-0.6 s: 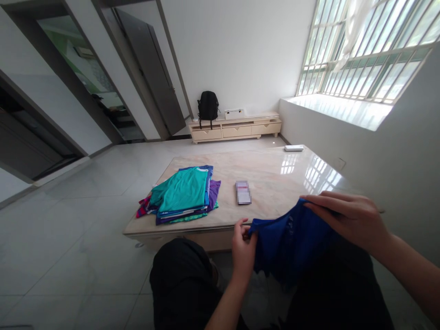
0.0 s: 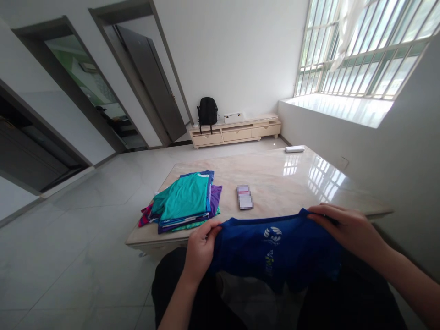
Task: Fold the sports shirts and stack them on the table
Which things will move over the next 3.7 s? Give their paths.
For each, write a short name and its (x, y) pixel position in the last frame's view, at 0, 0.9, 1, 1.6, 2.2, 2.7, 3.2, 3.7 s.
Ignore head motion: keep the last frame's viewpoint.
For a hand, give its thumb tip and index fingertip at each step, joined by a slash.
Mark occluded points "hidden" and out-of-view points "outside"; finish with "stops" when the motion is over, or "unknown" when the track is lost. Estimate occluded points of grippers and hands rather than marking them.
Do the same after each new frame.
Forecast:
blue sports shirt with white logo: (274, 249) (268, 232) (267, 231) (265, 233) (267, 243) (268, 245) (265, 262) (265, 286)
left hand: (219, 226)/(223, 227) (224, 215)/(220, 210) (220, 211)/(218, 208) (206, 217)/(210, 208) (212, 216)/(213, 219) (218, 224)/(219, 225) (263, 264)/(273, 265) (248, 270)/(258, 269)
right hand: (312, 217)/(308, 214) (308, 200)/(302, 197) (308, 198)/(301, 196) (315, 204)/(308, 199) (312, 213)/(309, 209) (317, 213)/(318, 212) (277, 275)/(267, 254) (279, 281)/(271, 279)

